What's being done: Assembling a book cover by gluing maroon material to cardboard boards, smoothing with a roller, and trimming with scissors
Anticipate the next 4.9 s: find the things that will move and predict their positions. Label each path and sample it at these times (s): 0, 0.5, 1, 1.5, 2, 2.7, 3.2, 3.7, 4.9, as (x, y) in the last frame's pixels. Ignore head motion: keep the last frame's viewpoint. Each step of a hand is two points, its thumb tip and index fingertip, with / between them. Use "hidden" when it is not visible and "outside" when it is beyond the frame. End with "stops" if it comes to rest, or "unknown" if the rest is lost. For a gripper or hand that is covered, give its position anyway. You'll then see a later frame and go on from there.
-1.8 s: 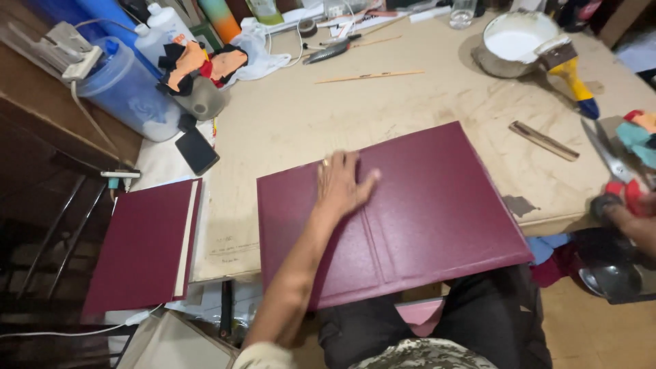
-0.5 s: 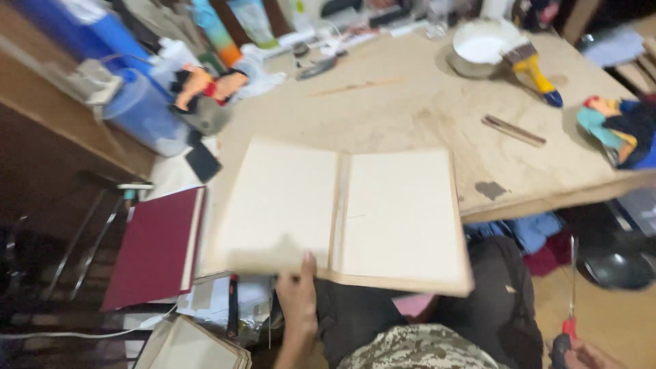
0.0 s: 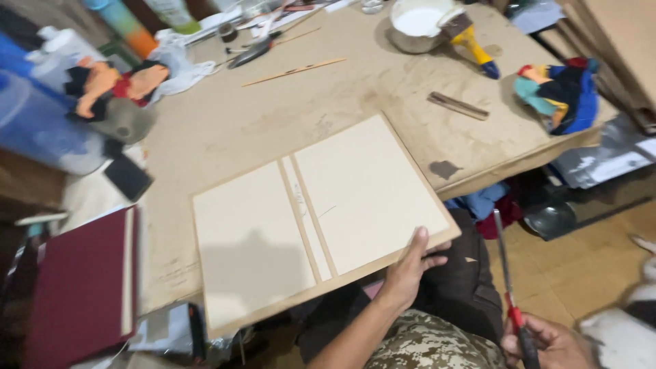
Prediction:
maroon book cover with cream boards inside: (308, 218) (325, 217) (325, 219) (325, 218) (326, 218) (288, 199) (288, 204) (285, 214) (304, 211)
red and black handled scissors: (512, 305) (488, 288) (484, 284) (484, 284) (483, 283) (516, 331) (492, 320) (500, 300) (459, 289)
left hand: (423, 231)/(429, 225) (448, 231)/(453, 231) (448, 232)/(458, 234) (447, 233)/(452, 233) (447, 232)/(456, 233) (375, 257)/(370, 257) (379, 273)/(381, 269) (343, 319)/(352, 311) (416, 250)/(432, 245)
right hand: (505, 343)/(505, 336) (488, 319)/(479, 329) (482, 313)/(475, 324) (475, 313)/(474, 325) (476, 314)/(469, 325) (513, 356)/outside (507, 341)/(505, 344) (508, 333)/(507, 337) (464, 319)/(460, 332)

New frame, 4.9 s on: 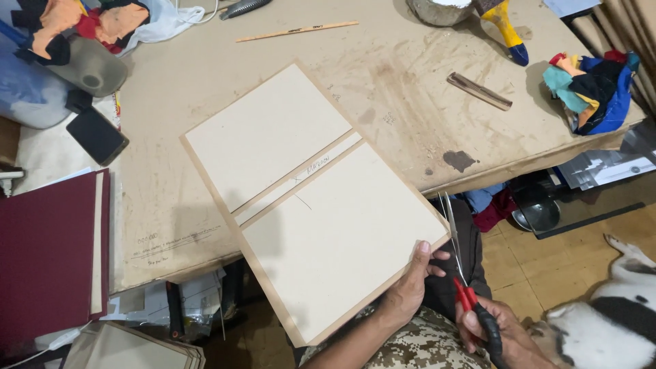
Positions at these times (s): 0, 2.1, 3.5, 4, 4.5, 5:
maroon book cover with cream boards inside: (305, 190) (255, 198) (302, 217) (303, 215) (305, 203) (315, 201)
red and black handled scissors: (462, 285) (474, 277) (467, 280) (466, 277) (476, 286) (489, 296)
left hand: (426, 242)/(440, 238) (328, 232)/(342, 230) (436, 233)/(453, 242) (421, 233)/(440, 247) (365, 296)/(367, 286) (322, 318)/(327, 330)
right hand: (466, 316)/(458, 327) (467, 306)/(466, 317) (463, 306)/(459, 318) (466, 300)/(456, 315) unknown

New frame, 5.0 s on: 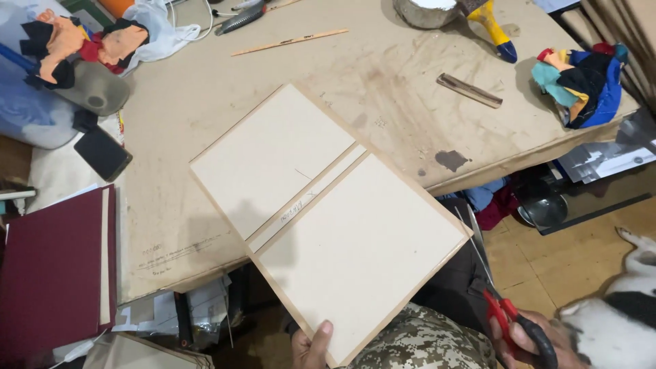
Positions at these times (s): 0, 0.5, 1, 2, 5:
maroon book cover with cream boards inside: (316, 208) (313, 207) (313, 209) (313, 210) (253, 222)
red and black handled scissors: (493, 295) (486, 294) (484, 293) (480, 294) (433, 97)
left hand: (328, 323)/(333, 335) (325, 325)/(331, 343) stops
right hand: (511, 327)/(490, 338) (494, 326)/(478, 333) (491, 322)/(476, 332) (484, 329)/(474, 333) (392, 260)/(373, 242)

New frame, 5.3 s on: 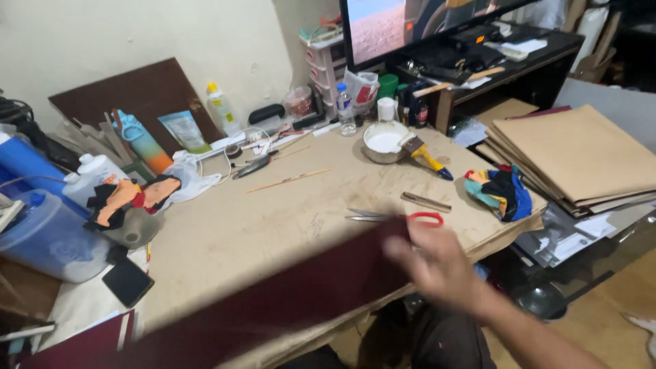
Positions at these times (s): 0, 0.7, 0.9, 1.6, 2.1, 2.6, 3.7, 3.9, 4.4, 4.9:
maroon book cover with cream boards inside: (277, 305) (298, 288) (298, 292) (293, 286) (292, 274) stops
flat brown wooden smoothing stick: (425, 202) (422, 204) (422, 204) (375, 236) (376, 285) (337, 202) (292, 270) (260, 225) (311, 308) (262, 289)
right hand: (398, 247)/(396, 256) (434, 203)/(434, 202) (434, 205)/(430, 195) (391, 235)/(384, 231) (402, 288)/(376, 280) (356, 210)/(338, 207) (315, 282)/(294, 273) (280, 225)/(274, 229) (344, 321)/(313, 317) (289, 290)/(269, 294)

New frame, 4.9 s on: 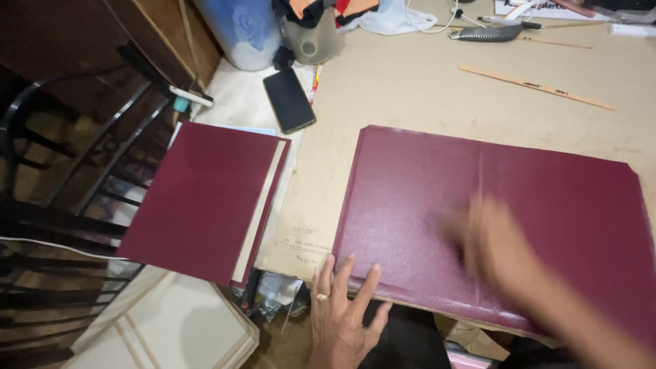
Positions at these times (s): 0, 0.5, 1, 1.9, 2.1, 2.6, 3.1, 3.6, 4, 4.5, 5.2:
flat brown wooden smoothing stick: (456, 223) (412, 266) (375, 207) (369, 113) (362, 243) (365, 229) (357, 266) (399, 241) (357, 266) (438, 275) outside
left hand: (389, 302)/(379, 268) (367, 300)/(354, 276) (368, 300)/(354, 274) (367, 297)/(353, 274) (372, 300)/(354, 273) (372, 300)/(355, 275) (364, 311)/(336, 271) (361, 314)/(334, 275) (363, 311)/(347, 277) (361, 301)/(345, 276) (368, 300)/(340, 274)
right hand: (468, 235)/(441, 222) (438, 239)/(428, 253) (375, 216)/(366, 213) (388, 128)/(372, 122) (366, 225)/(367, 227) (365, 234)/(361, 228) (372, 277)/(353, 261) (415, 264)/(392, 240) (370, 280)/(351, 255) (465, 248)/(464, 282) outside

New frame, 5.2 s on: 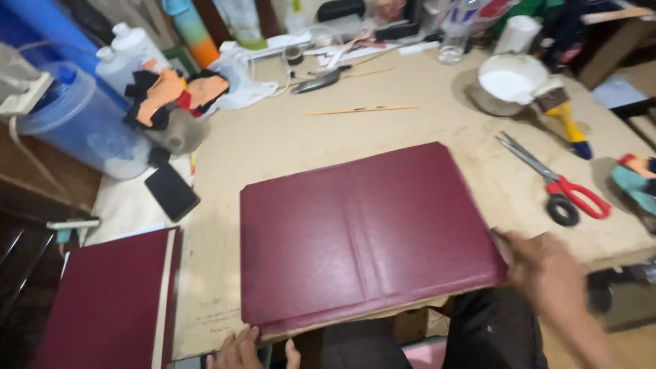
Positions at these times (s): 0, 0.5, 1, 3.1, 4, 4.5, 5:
maroon book cover with cream boards inside: (361, 236) (362, 235) (365, 250) outside outside outside outside
flat brown wooden smoothing stick: (507, 239) (543, 187) (552, 205) hidden hidden hidden hidden
thin pale strip: outside outside outside outside outside outside (314, 335)
left hand: (288, 341)/(256, 330) (352, 320)/(321, 278) (337, 328)/(321, 291) outside outside outside (312, 354)/(316, 355)
right hand: (513, 265)/(497, 236) (516, 215)/(518, 201) (507, 271)/(491, 253) outside unknown

